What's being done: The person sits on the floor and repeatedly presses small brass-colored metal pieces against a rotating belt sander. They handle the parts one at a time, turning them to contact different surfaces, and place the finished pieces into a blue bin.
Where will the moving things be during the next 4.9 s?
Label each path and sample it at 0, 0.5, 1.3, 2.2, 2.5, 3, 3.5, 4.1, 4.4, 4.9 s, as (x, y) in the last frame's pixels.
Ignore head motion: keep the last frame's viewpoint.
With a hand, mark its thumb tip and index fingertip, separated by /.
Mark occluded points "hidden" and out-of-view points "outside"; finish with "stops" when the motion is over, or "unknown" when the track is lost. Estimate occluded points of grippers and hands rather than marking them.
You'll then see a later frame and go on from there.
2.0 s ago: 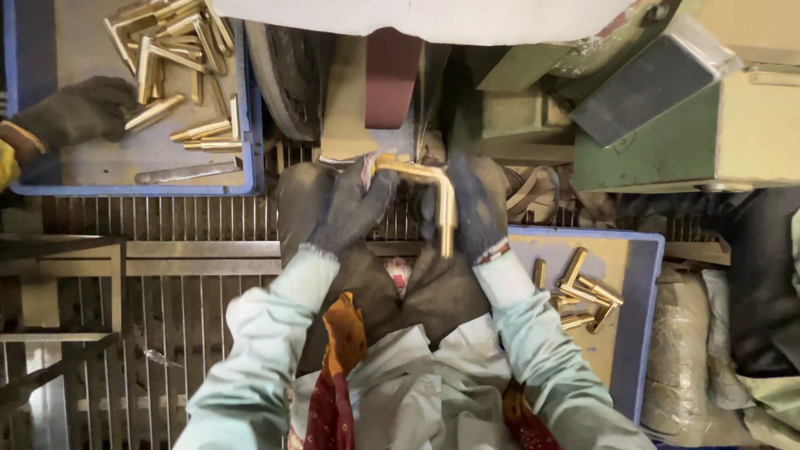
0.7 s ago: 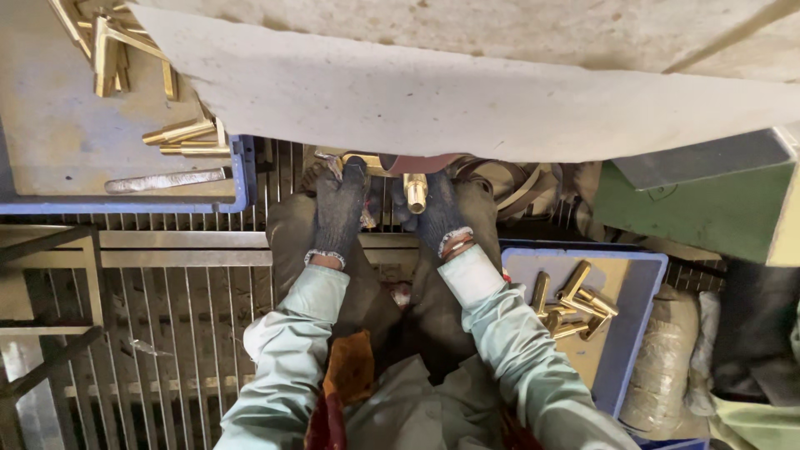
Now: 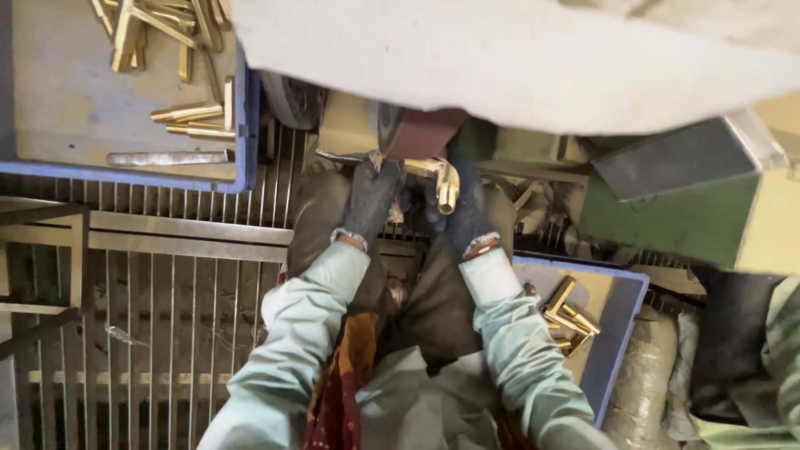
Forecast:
brass L-shaped handle: (435, 172) (431, 266) (409, 205) (226, 104) (157, 66) stops
brass L-shaped handle: (530, 290) (530, 290) (530, 290) (531, 295) (531, 297) (543, 292) (490, 292) (418, 216) (413, 171) (398, 178)
small orange cloth pad: (378, 162) (397, 205) (383, 162) (253, 145) (207, 139) (251, 159) (457, 262) (392, 204) (385, 183) (376, 160)
left hand: (398, 156)/(398, 163) (417, 224)/(421, 203) (396, 170)/(399, 166) unknown
right hand: (451, 159)/(429, 177) (416, 310)/(416, 252) (400, 210)/(380, 203) (542, 292)/(555, 285) (511, 322)/(535, 303) (535, 290)/(538, 299) (504, 292)/(488, 278) (468, 216)/(454, 207) (463, 162)/(454, 176) (453, 154)/(439, 161)

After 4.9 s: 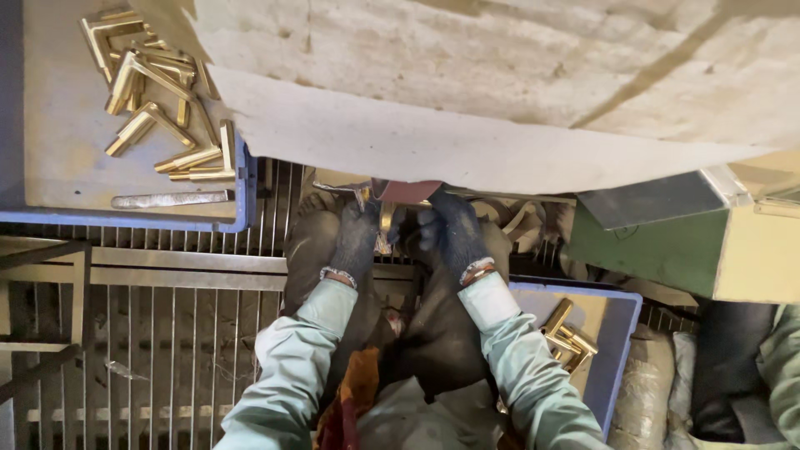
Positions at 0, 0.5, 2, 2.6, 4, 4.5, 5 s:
brass L-shaped handle: (386, 215) (392, 208) (434, 216) (424, 201) (440, 208) (431, 207) (431, 201)
small orange cloth pad: (365, 196) (365, 196) (386, 219) (368, 203) (391, 208) (384, 212) (380, 211)
left hand: (376, 197)/(380, 210) (378, 193)/(380, 202) (400, 203)/(399, 204) (383, 196)/(384, 202) (411, 201)/(411, 201) (399, 197)/(398, 203) (394, 195)/(395, 204)
right hand: (436, 193)/(424, 198) (437, 195)/(424, 204) (417, 221)/(409, 224) (404, 205)/(398, 209) (426, 206)/(423, 207) (412, 208)/(412, 220) (411, 203)/(411, 214)

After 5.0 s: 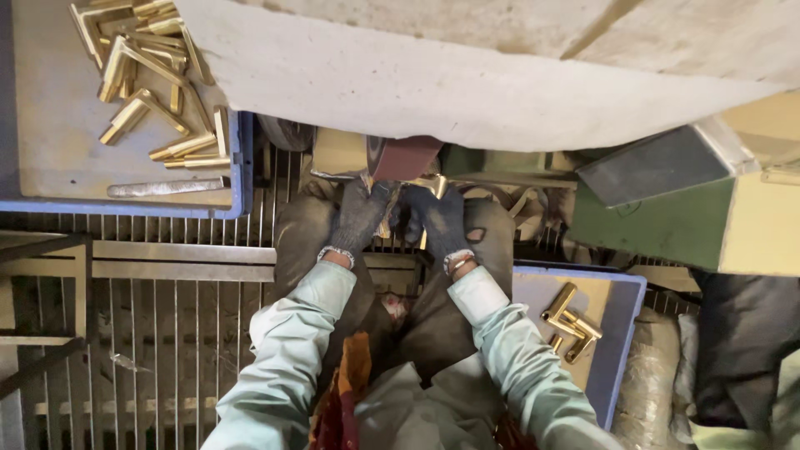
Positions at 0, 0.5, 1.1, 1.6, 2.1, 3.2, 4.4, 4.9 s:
brass L-shaped handle: (429, 184) (427, 179) (425, 182) (416, 179) (405, 190) (424, 238) (402, 182) (417, 195)
small orange cloth pad: (378, 196) (367, 186) (363, 188) (353, 188) (342, 199) (372, 254) (335, 188) (378, 208)
left hand: (391, 179)/(392, 189) (387, 178)/(387, 186) (379, 179)/(381, 185) (371, 180)/(373, 189) (365, 192)/(368, 198) (400, 275)/(385, 231) (359, 179)/(363, 184) (375, 180)/(382, 179)
right hand: (409, 187)/(409, 198) (407, 185)/(407, 191) (399, 182)/(401, 192) (396, 185)/(399, 188) (390, 190)/(392, 195) (409, 228)/(420, 206) (383, 180)/(387, 171) (397, 192)/(400, 182)

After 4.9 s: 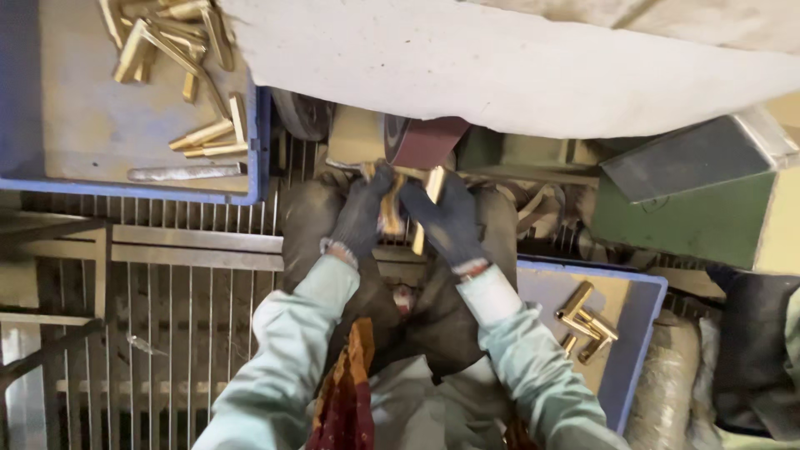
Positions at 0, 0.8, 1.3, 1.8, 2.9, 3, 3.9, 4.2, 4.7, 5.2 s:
brass L-shaped handle: (430, 194) (449, 197) (435, 181) (424, 195) (446, 176) (451, 177) (419, 218) (416, 207) (384, 252) hidden
small orange cloth pad: (390, 206) (389, 198) (375, 173) (354, 176) (386, 169) (389, 169) (399, 171) (394, 173) (357, 204) (297, 197)
left hand: (388, 177)/(395, 177) (408, 204)/(412, 180) (393, 170)/(398, 172) (375, 169)/(378, 180) (405, 168)/(406, 169) (407, 173)/(408, 175) (413, 172)/(420, 172) (417, 190)/(423, 181) (374, 225)/(384, 207) (294, 213)/(299, 204)
right hand: (410, 190)/(414, 180) (492, 208)/(450, 223) (456, 160)/(433, 169) (429, 180)/(416, 188) (467, 165)/(445, 174) (477, 174)/(449, 185) (406, 242)/(400, 223) (414, 209)/(393, 206) (425, 301)/(423, 267) (544, 354)/(567, 350)

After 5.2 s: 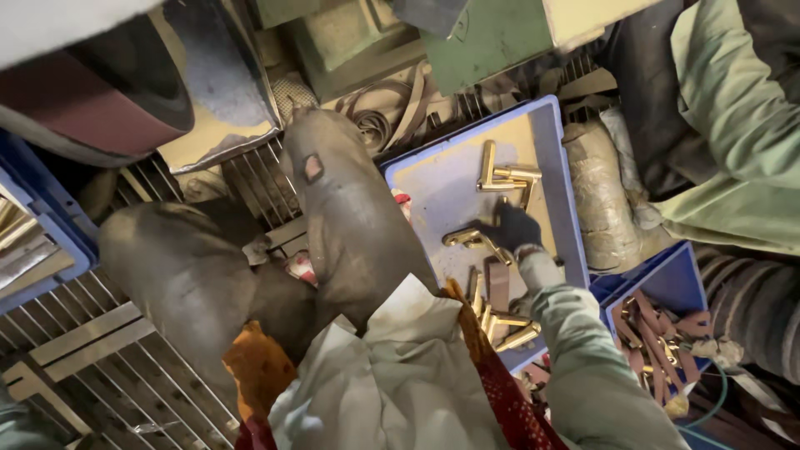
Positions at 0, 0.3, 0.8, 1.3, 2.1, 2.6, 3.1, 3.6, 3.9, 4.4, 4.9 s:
brass L-shaped handle: (474, 238) (480, 221) (382, 194) (201, 212) (167, 129) (181, 137) (249, 260) (248, 190) (236, 135) (223, 98) (203, 101)
small orange cloth pad: (108, 223) (70, 240) (224, 195) (196, 190) (196, 145) (211, 151) (226, 196) (205, 194) (203, 157) (202, 137) (189, 146)
left hand: (116, 241)/(122, 228) (83, 248)/(97, 240) (240, 213)/(234, 195) (211, 197)/(225, 169) (206, 138)/(225, 140) (222, 154)/(216, 138) (227, 203)/(241, 184) (243, 201)/(233, 165) (221, 143)/(225, 135) (217, 119)/(225, 128) (211, 129)/(222, 135)
right hand: (474, 226)/(494, 211) (477, 230)/(494, 221) (398, 196)/(400, 155) (286, 176)/(272, 156) (232, 84)/(245, 113) (231, 93)/(240, 118) (293, 237)/(282, 205) (283, 192)/(275, 168) (265, 146)/(255, 132) (240, 122)/(244, 124) (223, 124)/(228, 132)

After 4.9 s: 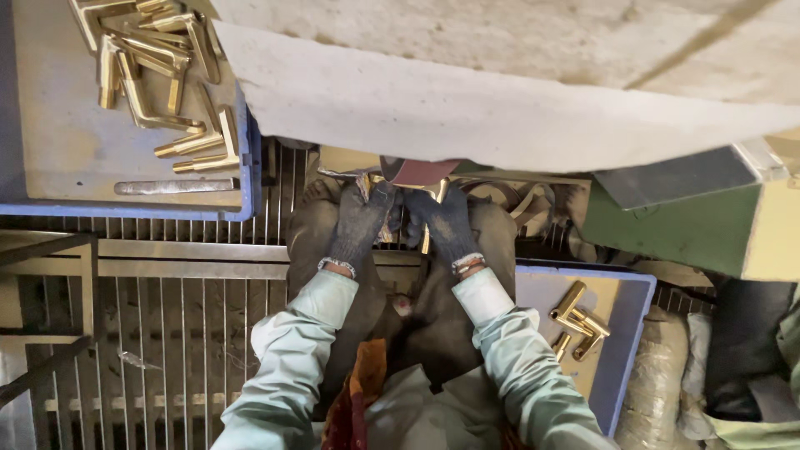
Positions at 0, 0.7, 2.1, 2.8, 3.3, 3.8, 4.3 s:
small orange cloth pad: (365, 188) (360, 189) (384, 192) (377, 186) (372, 183) (364, 185) (358, 186)
left hand: (389, 184)/(392, 191) (387, 188)/(390, 185) (407, 187)/(406, 194) (401, 184)/(402, 194) (395, 182)/(397, 188) (388, 184)/(388, 194) (384, 181)/(386, 191)

